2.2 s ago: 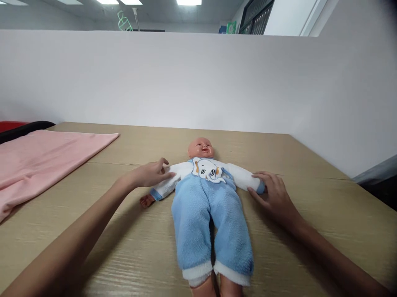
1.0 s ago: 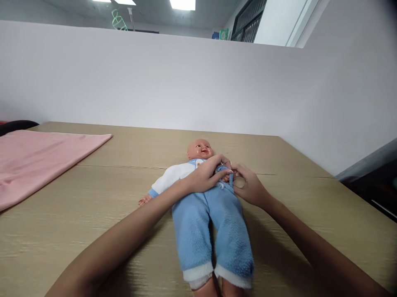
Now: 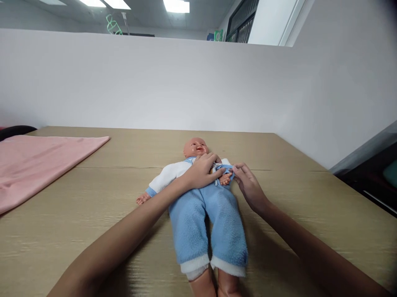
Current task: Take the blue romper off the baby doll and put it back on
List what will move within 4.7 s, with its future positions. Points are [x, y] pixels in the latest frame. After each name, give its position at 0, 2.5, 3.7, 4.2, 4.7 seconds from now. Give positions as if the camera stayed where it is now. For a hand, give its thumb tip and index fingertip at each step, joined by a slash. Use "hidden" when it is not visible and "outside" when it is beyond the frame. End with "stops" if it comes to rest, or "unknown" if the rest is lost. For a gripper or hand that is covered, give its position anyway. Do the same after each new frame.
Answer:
left hand: [226, 170]/[220, 167] [210, 161]/[215, 158] [212, 163]/[213, 161] [214, 165]/[214, 163] [222, 168]/[219, 165]
right hand: [233, 167]/[231, 171] [230, 175]/[222, 167] [245, 187]/[237, 180] unknown

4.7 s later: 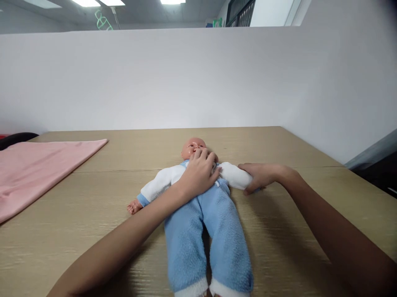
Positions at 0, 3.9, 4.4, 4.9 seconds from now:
baby doll in white shirt: [198, 192] [188, 178] [186, 179] [184, 175]
blue fleece romper: [203, 219] [194, 211] [190, 213] [188, 205]

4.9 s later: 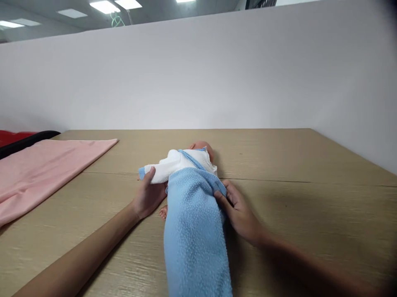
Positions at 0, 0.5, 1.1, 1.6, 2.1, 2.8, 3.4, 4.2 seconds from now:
blue fleece romper: [195, 227] [193, 227] [194, 230] [181, 229] [178, 223] [177, 218] [176, 221] [177, 227]
left hand: [154, 165]/[171, 162] [155, 165]/[169, 164] [154, 166]/[170, 161] [149, 166]/[161, 161] [150, 166]/[163, 162] [152, 169]/[160, 165] [152, 166]/[163, 162] [152, 165]/[167, 162]
right hand: [214, 189]/[216, 195] [216, 191]/[215, 199] [210, 183]/[207, 185] [212, 199]/[214, 198] [211, 205]/[210, 199] [213, 196]/[211, 195] [206, 193]/[210, 191] [215, 194]/[219, 194]

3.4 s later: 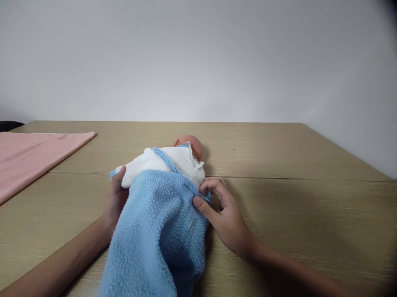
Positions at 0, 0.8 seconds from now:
right hand: [195, 198]/[200, 194] [205, 198]/[209, 196]

